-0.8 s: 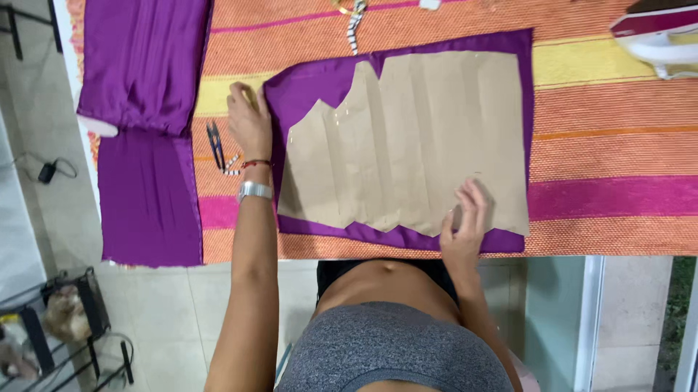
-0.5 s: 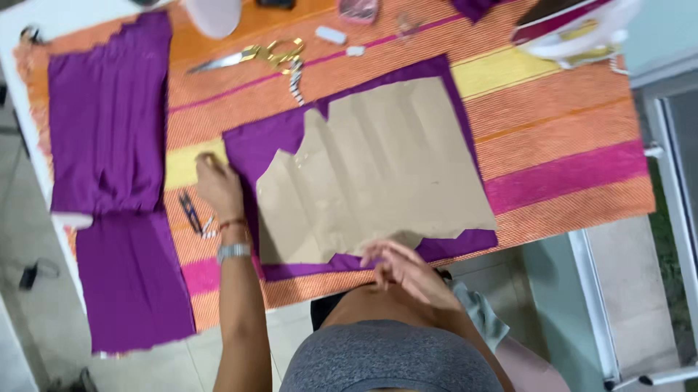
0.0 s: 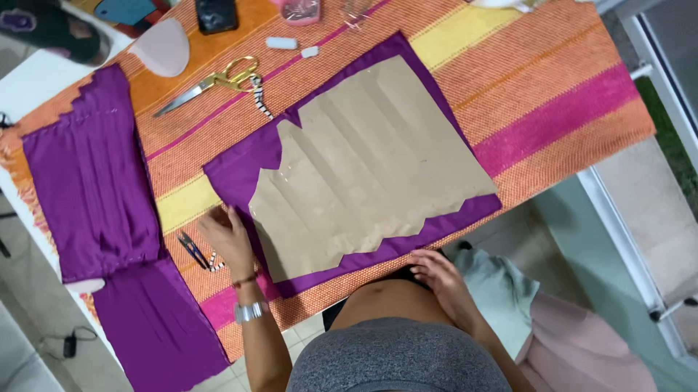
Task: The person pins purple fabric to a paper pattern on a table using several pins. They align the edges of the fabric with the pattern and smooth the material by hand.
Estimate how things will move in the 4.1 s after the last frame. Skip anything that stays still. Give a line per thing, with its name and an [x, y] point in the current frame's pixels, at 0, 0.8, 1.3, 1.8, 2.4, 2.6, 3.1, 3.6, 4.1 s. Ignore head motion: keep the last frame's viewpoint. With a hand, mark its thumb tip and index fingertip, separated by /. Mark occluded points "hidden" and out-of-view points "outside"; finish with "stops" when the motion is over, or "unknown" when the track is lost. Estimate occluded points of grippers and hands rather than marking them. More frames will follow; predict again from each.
purple fabric with brown paper pattern: [354, 174] [354, 174] [354, 174] [359, 184] [286, 213] [302, 208] [331, 190] [335, 187] [335, 198]
left hand: [230, 208]/[220, 211] [267, 251]/[267, 259] [258, 244]/[261, 243] [257, 231]/[260, 219] [240, 322]/[229, 299] [316, 326]/[322, 318] [396, 308]/[379, 293] [301, 342]/[292, 343] [241, 231]/[227, 228]
right hand: [424, 260]/[411, 253] [421, 250]/[421, 236] [427, 240]/[422, 241] [409, 227]/[427, 212] [358, 166]/[370, 138] [349, 144]/[355, 121] [400, 196]/[401, 183] [420, 216]/[418, 199] [386, 118]/[390, 112]

